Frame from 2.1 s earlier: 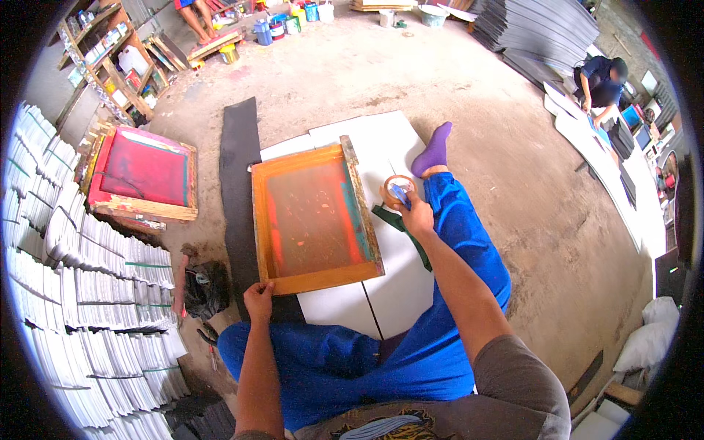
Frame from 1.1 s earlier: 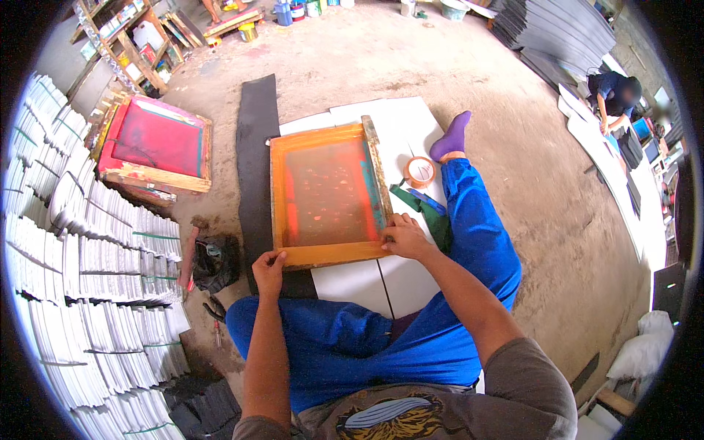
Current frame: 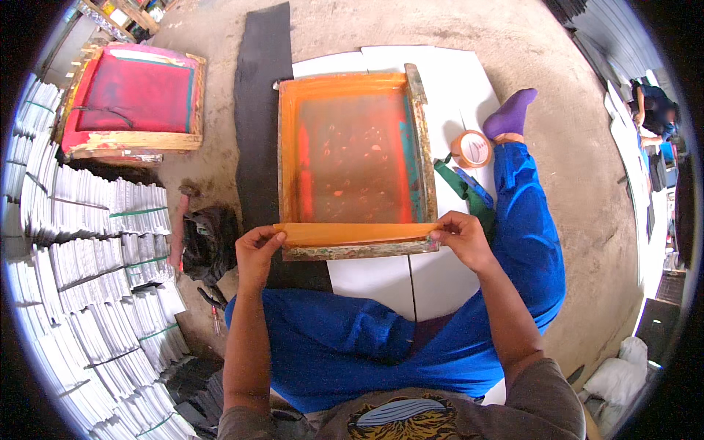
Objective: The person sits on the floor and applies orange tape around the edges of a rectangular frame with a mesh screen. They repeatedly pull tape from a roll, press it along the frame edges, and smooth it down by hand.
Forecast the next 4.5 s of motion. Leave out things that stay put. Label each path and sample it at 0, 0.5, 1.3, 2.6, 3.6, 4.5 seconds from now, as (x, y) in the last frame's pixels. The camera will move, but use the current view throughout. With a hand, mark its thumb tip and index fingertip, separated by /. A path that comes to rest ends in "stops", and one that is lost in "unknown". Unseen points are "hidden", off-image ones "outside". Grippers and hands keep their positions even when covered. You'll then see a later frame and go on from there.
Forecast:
strip of orange tape: (357, 233) (359, 234) (358, 234) (357, 235) (357, 247) (358, 253)
left hand: (282, 233)/(280, 228) (288, 235)/(284, 232) (285, 238)/(276, 235) (290, 241)/(287, 235) (294, 252)/(295, 247) (293, 256)/(295, 253)
right hand: (432, 234)/(433, 229) (434, 235)/(434, 228) (431, 234)/(428, 227) (431, 232)/(427, 227) (432, 244)/(423, 240) (434, 251)/(421, 249)

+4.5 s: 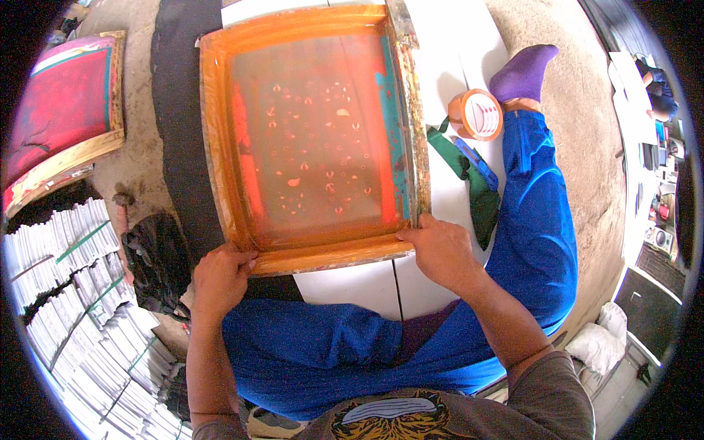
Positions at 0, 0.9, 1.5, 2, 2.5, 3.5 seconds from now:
strip of orange tape: (328, 252) (328, 252) (333, 231) hidden hidden (339, 233)
left hand: (251, 263)/(252, 256) (261, 269)/(250, 245) (277, 260)/(273, 244) (282, 250)/(283, 224) (278, 254)/(282, 224) (280, 247)/(301, 232)
right hand: (422, 244)/(406, 238) (403, 256)/(402, 225) (394, 233)/(389, 215) (388, 220)/(389, 205) (388, 223)/(388, 207) (402, 232)/(379, 222)

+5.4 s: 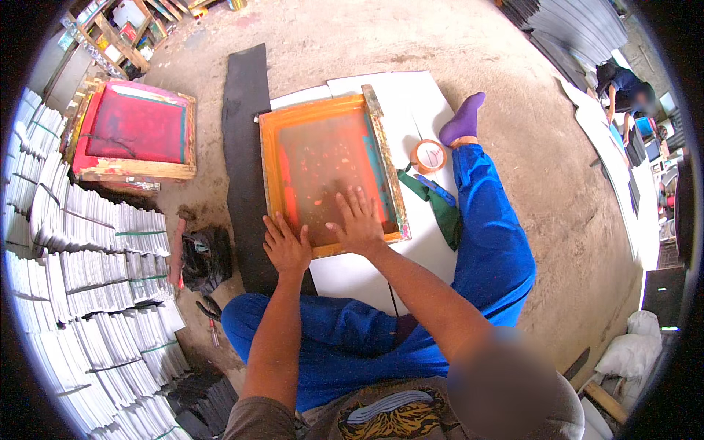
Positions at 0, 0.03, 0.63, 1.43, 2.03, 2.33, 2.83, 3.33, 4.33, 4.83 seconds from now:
left hand: (304, 228)/(276, 214) (304, 228)/(277, 214) (310, 240)/(269, 220) (332, 246)/(276, 227) (311, 241)/(268, 228) (281, 238)/(278, 245) (277, 227)/(275, 231) (277, 220)/(274, 226) (271, 207)/(269, 211) (268, 200)/(266, 205)
right hand: (333, 221)/(345, 191) (333, 221)/(345, 191) (367, 198)/(388, 169) (334, 243)/(373, 198) (357, 244)/(390, 198) (376, 236)/(414, 205) (381, 232)/(413, 209) (387, 229)/(415, 209) stops

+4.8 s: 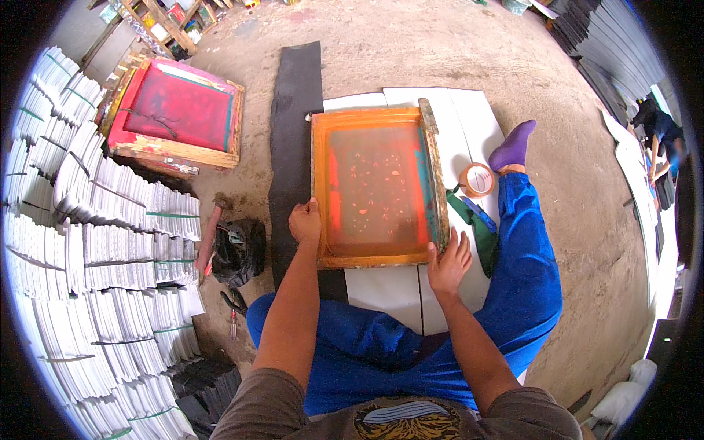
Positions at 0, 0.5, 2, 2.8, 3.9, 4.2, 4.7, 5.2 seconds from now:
left hand: (313, 199)/(309, 204) (318, 204)/(317, 211) (318, 180)/(316, 189) (318, 168)/(316, 174) (322, 210)/(319, 209) (316, 209)/(316, 218) (324, 207)/(317, 209) (332, 249)/(330, 229)
right hand: (432, 244)/(457, 229) (314, 199)/(328, 191) (317, 169)/(332, 158) (334, 156)/(329, 154) (334, 206)/(324, 205) (332, 218)/(329, 215) (321, 234)/(327, 220) (336, 257)/(344, 254)

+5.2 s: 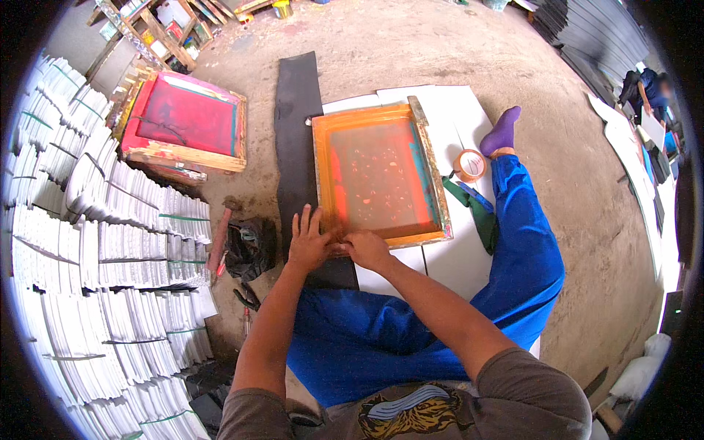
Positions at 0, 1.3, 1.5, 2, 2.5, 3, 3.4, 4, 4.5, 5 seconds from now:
left hand: (338, 241)/(335, 222) (340, 249)/(336, 240) (341, 248)/(337, 241) (339, 248)/(335, 241) (339, 245)/(334, 238) (356, 252)/(348, 243) (358, 249)/(348, 239) (359, 251)/(347, 241) (360, 251)/(350, 239) (359, 250)/(346, 235)
right hand: (342, 248)/(349, 246) (348, 247)/(355, 243) (363, 245)/(367, 240) (400, 238)/(404, 236) (416, 240)/(422, 235) (423, 241)/(434, 238) (424, 235)/(428, 232) (416, 254)/(434, 240) (421, 251)/(432, 236) (429, 243)/(426, 227)

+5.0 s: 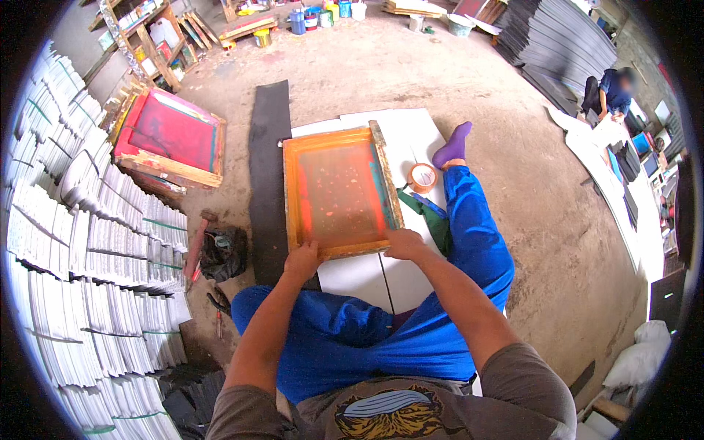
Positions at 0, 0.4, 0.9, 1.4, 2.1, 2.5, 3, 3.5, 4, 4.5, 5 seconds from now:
wooden screen frame with orange tape: (341, 192) (341, 192) (341, 192) (341, 192) (343, 193) (344, 192) (330, 190) (329, 192) (318, 202) (320, 203) (328, 202)
left hand: (324, 259)/(313, 246) (313, 264)/(303, 245) (313, 262)/(303, 242) (322, 264)/(321, 246) (324, 286)/(317, 250) (303, 254)/(287, 250) (287, 247)/(267, 243) (303, 245)/(296, 250) (273, 239)/(257, 234) (301, 253)/(277, 255) (277, 238)/(261, 230)
right hand: (389, 250)/(385, 236) (396, 256)/(396, 238) (396, 251)/(398, 240) (391, 259)/(394, 235) (394, 242)/(401, 242) (407, 230)/(410, 236) (386, 241)/(387, 243) (372, 213)/(389, 209) (348, 236)/(362, 240) (379, 180)/(402, 185) (394, 198)/(400, 204)

